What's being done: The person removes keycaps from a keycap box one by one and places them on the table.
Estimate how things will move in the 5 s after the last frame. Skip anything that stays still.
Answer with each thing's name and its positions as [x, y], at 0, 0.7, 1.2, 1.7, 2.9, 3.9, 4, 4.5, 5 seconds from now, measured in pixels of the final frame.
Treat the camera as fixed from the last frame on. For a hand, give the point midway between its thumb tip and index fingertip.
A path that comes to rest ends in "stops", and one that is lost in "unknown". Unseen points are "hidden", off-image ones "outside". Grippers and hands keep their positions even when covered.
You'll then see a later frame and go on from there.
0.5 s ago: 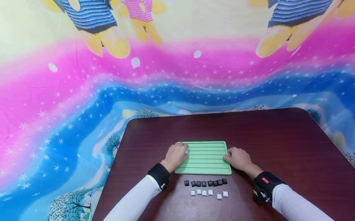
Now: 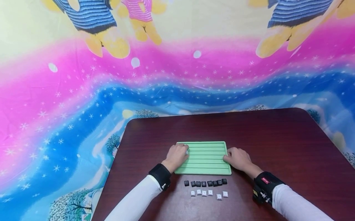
white keycap: [187, 152] [187, 152] [186, 152] [185, 153] [185, 157] [185, 161] [185, 162] [185, 165] [184, 167]
left hand: [188, 153] [187, 151] [186, 152] [186, 153] [188, 156] [187, 162] [187, 162] [188, 165] [187, 166]

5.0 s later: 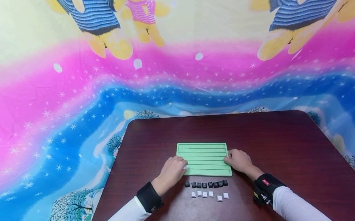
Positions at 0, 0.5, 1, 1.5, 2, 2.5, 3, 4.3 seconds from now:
white keycap: [185, 168] [184, 169] [183, 172] [184, 178] [184, 183] [185, 188] [186, 189] [186, 193]
left hand: [188, 167] [188, 169] [186, 173] [187, 179] [188, 184] [188, 190] [189, 191] [188, 193]

